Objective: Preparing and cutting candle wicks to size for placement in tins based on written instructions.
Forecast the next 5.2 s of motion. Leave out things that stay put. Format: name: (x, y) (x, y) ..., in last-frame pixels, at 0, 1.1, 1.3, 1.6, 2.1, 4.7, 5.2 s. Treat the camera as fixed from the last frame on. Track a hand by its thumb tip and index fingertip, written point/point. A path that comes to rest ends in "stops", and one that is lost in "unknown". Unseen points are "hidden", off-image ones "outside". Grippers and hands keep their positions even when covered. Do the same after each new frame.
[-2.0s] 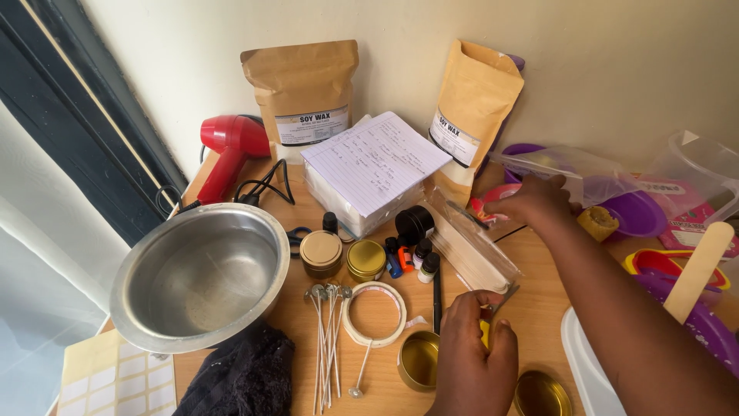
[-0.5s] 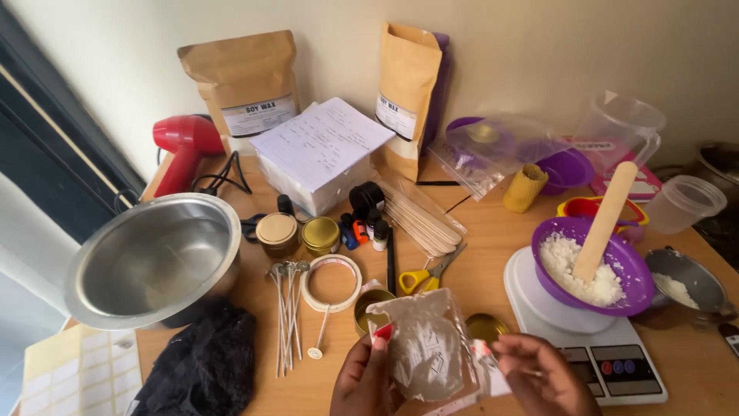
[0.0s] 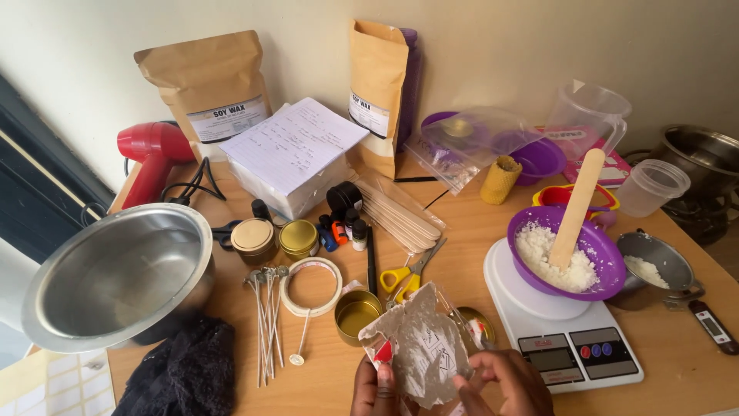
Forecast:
clear plastic packet with torn red and white backing: (420, 347) (427, 353) (428, 356) (446, 371) (449, 375) (486, 370) (459, 298)
left hand: (385, 366)/(387, 335) (422, 411)/(403, 337) (412, 412)/(409, 344) (418, 389)/(423, 355) (400, 365)/(422, 365) (459, 407)/(461, 368) (425, 317)/(438, 288)
right hand: (459, 380)/(469, 367) (454, 405)/(456, 378) (456, 387)/(464, 360) (494, 344)/(480, 327) (500, 354)/(487, 344) (503, 372)/(471, 368) (428, 347)/(475, 290)

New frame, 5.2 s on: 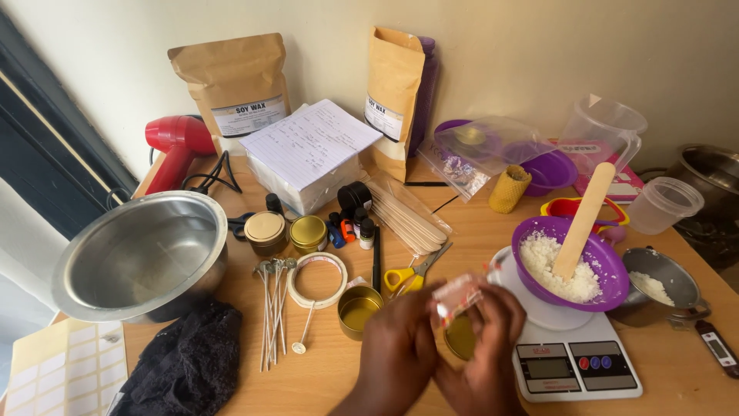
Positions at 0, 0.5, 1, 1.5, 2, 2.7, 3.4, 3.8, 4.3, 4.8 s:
clear plastic packet with torn red and white backing: (457, 297) (416, 232) (417, 233) (395, 246) (402, 276) (392, 302) (403, 238) (399, 234) (403, 242) (410, 244)
left hand: (423, 313)/(438, 285) (388, 240)/(402, 247) (372, 239)/(379, 235) (364, 230)/(372, 245) (360, 232)/(367, 267) (350, 252)/(365, 277) (393, 248)/(404, 250) (412, 257)/(401, 242) (416, 265)/(407, 243) (416, 267)/(414, 244)
right hand: (424, 342)/(473, 290) (410, 268)/(439, 222) (386, 264)/(456, 222) (400, 285)/(454, 240) (444, 242)/(417, 254) (430, 261)/(415, 285) (431, 242)/(430, 230) (428, 246)/(429, 233) (430, 243)/(429, 229) (444, 235)/(438, 233)

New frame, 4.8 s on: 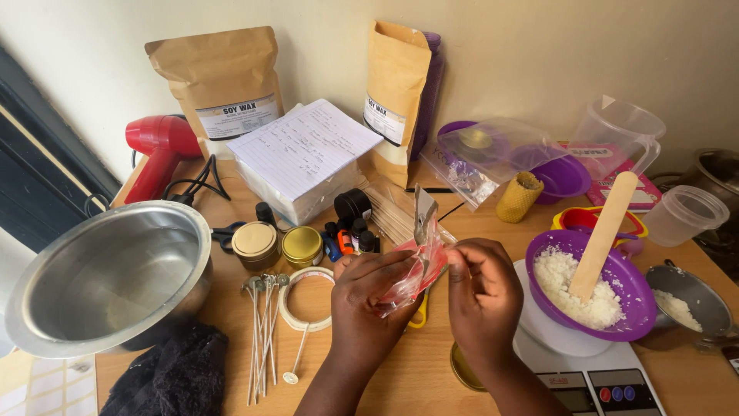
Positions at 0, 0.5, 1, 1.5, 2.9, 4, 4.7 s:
clear plastic packet with torn red and white backing: (416, 263) (431, 264) (458, 320) (483, 372) (458, 375) (473, 361) (470, 366)
left hand: (422, 289)/(420, 265) (456, 305)/(431, 265) (466, 325)/(442, 257) (492, 380)/(496, 350) (489, 397)/(484, 410) (485, 405)/outside (471, 395)/(487, 410)
right hand: (455, 254)/(448, 252) (480, 244)/(469, 248) (489, 294)/(487, 310) (496, 337)/(494, 358) (509, 391)/(501, 405) (529, 385)/(519, 390) (531, 386)/(517, 393)

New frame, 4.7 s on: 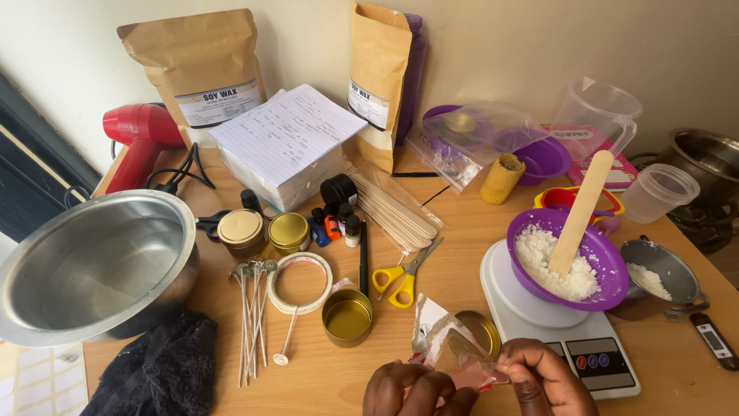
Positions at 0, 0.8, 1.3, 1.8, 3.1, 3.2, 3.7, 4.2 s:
clear plastic packet with torn red and white backing: (455, 347) (451, 343) (448, 350) (449, 325) (447, 374) stops
yellow-handled scissors: (404, 275) (404, 275) (404, 275) (404, 275) (404, 275) (404, 275) (382, 300) (385, 288)
short candle wick with metal tab: hidden hidden hidden (504, 356) (440, 304) (431, 314) (383, 364) (383, 364)
left hand: (456, 374)/(471, 387) (458, 365)/(458, 390) (452, 365)/(451, 379) (471, 394)/(456, 368) (428, 379)/(424, 380) (430, 376)/(423, 383) (425, 371)/(426, 361) (412, 372)/(420, 375)
right hand: (514, 364)/(501, 370) (516, 371)/(503, 374) (516, 362)/(499, 360) (536, 344)/(518, 347) (436, 324)/(425, 353) (419, 291)/(423, 317) (386, 290)/(371, 271) (385, 297)/(394, 287)

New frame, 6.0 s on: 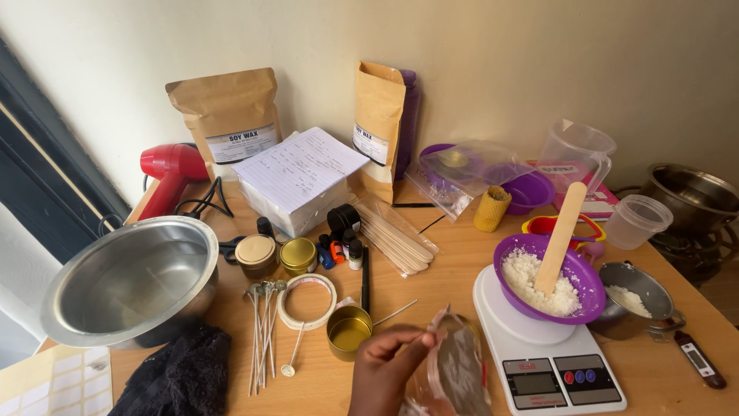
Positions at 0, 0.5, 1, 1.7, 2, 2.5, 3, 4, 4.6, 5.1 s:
clear plastic packet with torn red and white backing: (450, 367) (418, 313) (400, 311) (400, 306) (399, 302) (391, 305) (391, 309) stops
yellow-handled scissors: hidden hidden (545, 358) (438, 321) (433, 299) (413, 306) stops
left hand: (432, 339)/(433, 337) (403, 271)/(407, 270) (386, 271)/(388, 267) (388, 268)/(389, 268) (390, 267)/(390, 268) (382, 269)/(386, 268) (386, 271)/(386, 267) (389, 275)/(390, 272) stops

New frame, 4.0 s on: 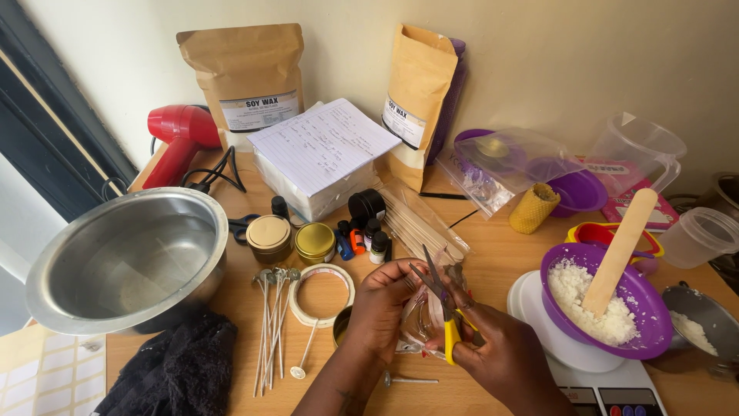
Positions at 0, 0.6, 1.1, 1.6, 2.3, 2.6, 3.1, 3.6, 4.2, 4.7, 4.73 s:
clear plastic packet with torn red and white backing: (425, 312) (427, 313) (429, 319) (432, 327) (425, 338) stops
yellow-handled scissors: (447, 307) (448, 308) (453, 311) (530, 323) (489, 310) (488, 306) (488, 308) (487, 308) stops
left hand: (424, 276)/(425, 272) (426, 276)/(428, 274) (430, 273)/(428, 269) (424, 274)/(425, 274) (424, 278)/(424, 274) (426, 279)/(422, 268) (424, 279)/(413, 250) stops
right hand: (461, 346)/(446, 275) (463, 346)/(443, 274) (437, 352)/(450, 280) (549, 378)/(519, 297) (496, 353)/(493, 295) (502, 343)/(500, 298) (488, 356)/(509, 307) (488, 354)/(506, 307) (490, 346)/(497, 304) (481, 353)/(496, 310) (481, 352)/(495, 311)

